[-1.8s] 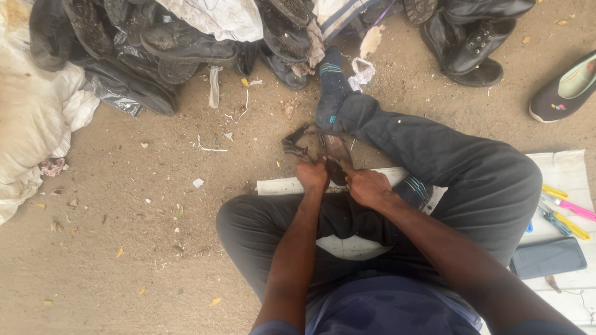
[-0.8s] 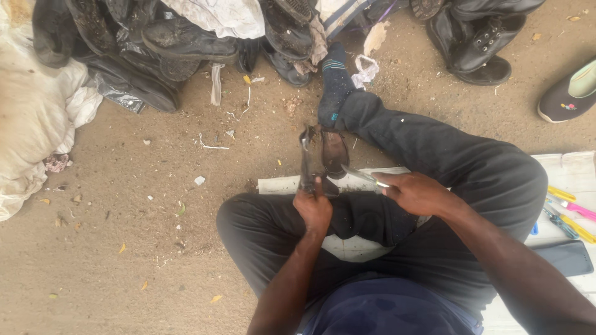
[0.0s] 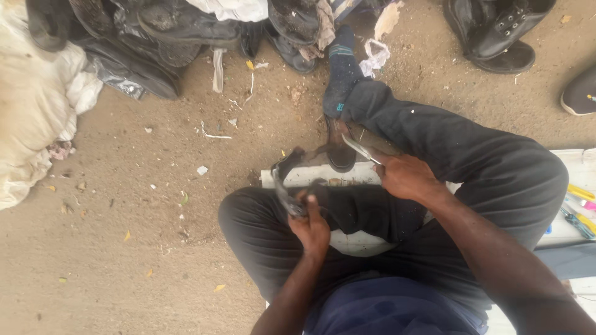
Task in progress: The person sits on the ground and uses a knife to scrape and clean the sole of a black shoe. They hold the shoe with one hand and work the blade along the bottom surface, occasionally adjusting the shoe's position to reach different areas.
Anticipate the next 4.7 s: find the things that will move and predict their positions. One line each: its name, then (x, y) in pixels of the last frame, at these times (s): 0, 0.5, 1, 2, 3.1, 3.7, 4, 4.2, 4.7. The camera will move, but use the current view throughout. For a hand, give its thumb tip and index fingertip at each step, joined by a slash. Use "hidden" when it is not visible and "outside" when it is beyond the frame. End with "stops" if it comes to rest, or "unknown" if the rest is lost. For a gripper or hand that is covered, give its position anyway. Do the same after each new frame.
knife with yellow handle: (363, 151) (350, 165) (340, 136) hidden (357, 127) (360, 126) (356, 125) (356, 126) (358, 133)
dark worn shoe upper: (291, 181) (312, 122) (306, 109) hidden hidden hidden hidden hidden hidden
stained white sack piece: (233, 7) (233, 7) (233, 7) (233, 7) (233, 7) (233, 7) (233, 7) (233, 7) (244, 112)
dusty black shoe: (188, 24) (188, 24) (188, 24) (188, 24) (208, 37) (266, 119) (261, 130) (250, 153) (250, 153)
left hand: (312, 197)/(309, 193) (331, 151)/(320, 127) (314, 128)/(306, 127) (326, 153)/(315, 157) (206, 53)/(213, 54) (252, 114)/(256, 113) (269, 124)/(266, 135) (267, 131)/(251, 116) (200, 60)/(200, 78)
right hand: (378, 173)/(372, 155) (361, 176)/(355, 160) (354, 149)/(350, 129) (443, 68)/(450, 62) (361, 145)/(363, 140) stops

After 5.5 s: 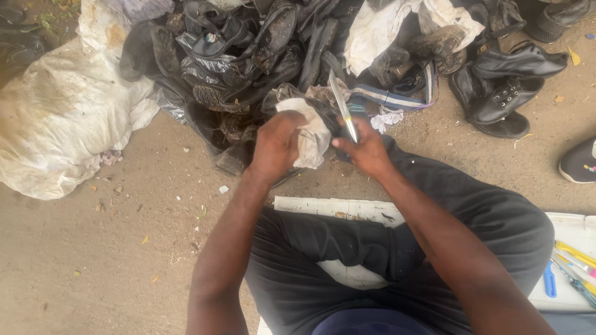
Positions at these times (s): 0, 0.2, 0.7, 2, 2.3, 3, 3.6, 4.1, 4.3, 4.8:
knife with yellow handle: (344, 109) (309, 100) (323, 76) (364, 188) (372, 173) (386, 158) (327, 68) (344, 116) (351, 136) (369, 185)
stained white sack piece: (307, 132) (320, 165) (309, 140) (220, 135) (147, 249) (382, 197) hidden hidden hidden hidden
black shoe with white-stitched sole: hidden hidden hidden (291, 185) (291, 185) (291, 185) (294, 177) (295, 175) (301, 155) (293, 169)
left hand: (308, 127)/(308, 121) (306, 143)/(307, 138) (282, 132)/(279, 130) (181, 176)/(185, 178) (101, 273)/(107, 268) (320, 203)/(317, 194) (310, 189)/(314, 167) (312, 184)/(316, 171) (302, 161)/(299, 152) (286, 164)/(281, 157)
right hand: (333, 143)/(341, 122) (313, 134)/(311, 119) (330, 113)/(333, 101) (357, 212)/(374, 205) (365, 200)/(377, 196) (373, 184)/(377, 181) (342, 89)/(349, 77) (397, 96)/(404, 94) (404, 111)/(414, 110) (356, 216)/(369, 214)

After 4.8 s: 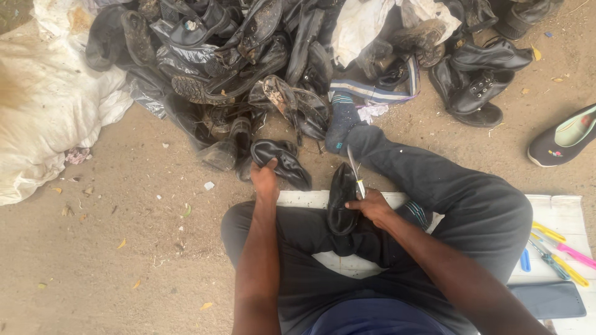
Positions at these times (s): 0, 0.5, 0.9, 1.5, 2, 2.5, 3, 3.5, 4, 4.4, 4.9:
knife with yellow handle: (357, 175) (383, 71) (335, 169) (346, 178) (346, 173) (331, 175) (331, 177) (329, 176) (332, 179) (348, 185) (369, 193)
black slip-on shoe: (342, 199) (300, 47) stops
black shoe with white-stitched sole: (282, 164) (299, 171) (313, 170) (316, 155) (314, 150) (315, 150) (316, 148) (316, 147) (319, 151) (330, 158) (341, 165)
left hand: (275, 159)/(269, 153) (290, 166)/(287, 158) (314, 167)/(299, 154) (312, 176)/(309, 170) (312, 179)/(308, 170) (312, 177)/(312, 175) (313, 171)/(313, 167) (313, 170)/(311, 165) (320, 173)/(318, 169) (338, 176)/(337, 173) (356, 179)/(354, 174)
right hand: (346, 205)/(359, 203) (353, 110)/(358, 109) (322, 196)/(328, 196) (338, 204)/(349, 208) (351, 195)/(356, 192) (342, 188)/(340, 175) (341, 191)/(340, 177) (340, 191)/(340, 177) (340, 189)/(341, 186) (351, 193)/(355, 201) (372, 202)/(375, 203)

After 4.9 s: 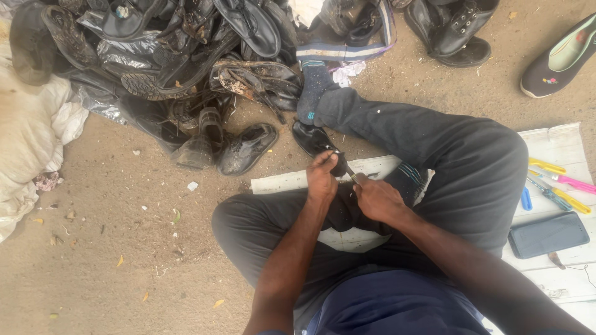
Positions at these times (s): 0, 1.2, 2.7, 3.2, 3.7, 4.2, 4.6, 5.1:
knife with yellow handle: (351, 173) (346, 167) (324, 133) (333, 143) (511, 32) (374, 128) (339, 148) (336, 138)
black shoe with white-stitched sole: (319, 146) (314, 139) (307, 142) (306, 142) (315, 140) (288, 151) (284, 152) (283, 150)
left hand: (336, 158)/(334, 153) (331, 151)/(329, 146) (310, 181)/(313, 177) (313, 183)/(318, 178) (323, 166)/(322, 163) (315, 138)/(316, 131) (315, 132)/(314, 128) (316, 132)/(315, 128)
right hand: (355, 183)/(360, 182) (348, 178)/(352, 174) (331, 157)/(341, 154) (339, 172)/(350, 169) (484, 65)/(485, 68) (376, 153)/(376, 152) (348, 162)/(351, 167) (346, 147)/(344, 146)

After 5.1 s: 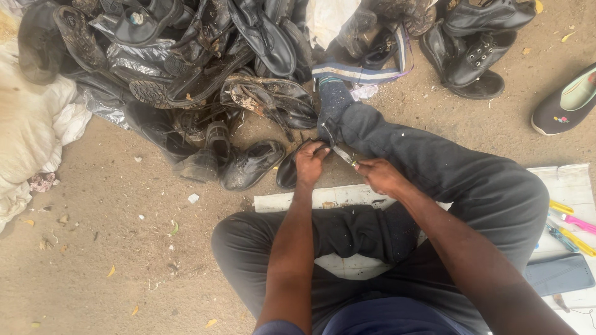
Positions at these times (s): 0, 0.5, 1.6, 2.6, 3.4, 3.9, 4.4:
knife with yellow handle: (347, 157) (335, 166) (321, 184) (342, 184) (332, 182) (336, 204) (325, 209)
black shoe with white-stitched sole: (293, 166) (294, 164) (306, 158) (321, 165) (323, 167) (332, 170) (328, 172)
black leather shoe upper: hidden (310, 134) (295, 142) (314, 142) (302, 145) (305, 158) (298, 163)
left hand: (327, 150)/(327, 145) (322, 147)/(322, 141) (300, 143)/(300, 140) (330, 158)/(321, 169) (322, 158)/(319, 173) (310, 154)/(309, 166) (300, 159)/(296, 167)
right hand: (357, 166)/(355, 165) (343, 176)/(343, 181) (328, 200)/(330, 201) (345, 194)/(349, 198) (334, 193)/(336, 201) (331, 215)/(329, 220) (327, 224)/(328, 224)

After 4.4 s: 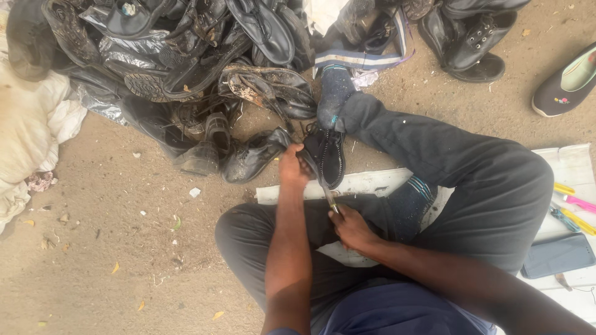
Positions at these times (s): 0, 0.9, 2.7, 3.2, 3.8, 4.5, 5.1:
knife with yellow handle: (329, 195) (324, 126) (493, 45) (385, 129) (363, 127) (358, 133) (348, 202)
dusty black shoe: (253, 156) (253, 156) (253, 156) (253, 156) (253, 156) (288, 153) (303, 157)
black leather shoe upper: (300, 149) (294, 131) (459, 53) hidden hidden hidden hidden
small black strap shoe: (217, 135) (217, 135) (217, 135) (217, 135) (217, 135) (217, 135) (263, 138)
left hand: (302, 145)/(298, 153) (318, 134)/(312, 134) (310, 190)/(307, 183) (327, 159)/(327, 165) (235, 105)/(229, 112) (323, 173)/(307, 172) (273, 156)/(272, 141)
right hand: (330, 209)/(331, 210) (337, 140)/(335, 132) (414, 115)/(425, 100) (382, 151)/(386, 141) (366, 151)/(371, 136) (361, 154)/(365, 138) (339, 188)/(331, 196)

